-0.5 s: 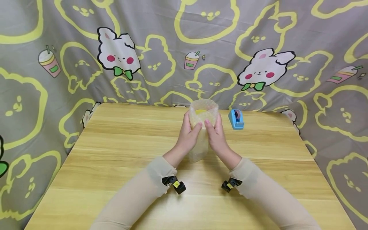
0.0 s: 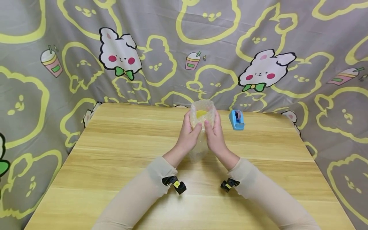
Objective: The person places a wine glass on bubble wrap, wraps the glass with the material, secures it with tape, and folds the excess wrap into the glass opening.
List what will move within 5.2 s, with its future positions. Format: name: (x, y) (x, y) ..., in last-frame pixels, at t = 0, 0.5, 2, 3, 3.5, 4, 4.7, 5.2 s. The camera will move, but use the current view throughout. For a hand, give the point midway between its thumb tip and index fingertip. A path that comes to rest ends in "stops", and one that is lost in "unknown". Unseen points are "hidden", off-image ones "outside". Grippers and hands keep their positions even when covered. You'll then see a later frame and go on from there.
bubble-wrapped yellow wine glass: (202, 128) (202, 127) (201, 135) stops
left hand: (198, 115) (199, 115) (203, 117) (203, 120) (206, 122) (206, 126) (207, 132) (204, 130)
right hand: (210, 112) (208, 112) (212, 115) (214, 112) (215, 114) (216, 114) (217, 115) (210, 125)

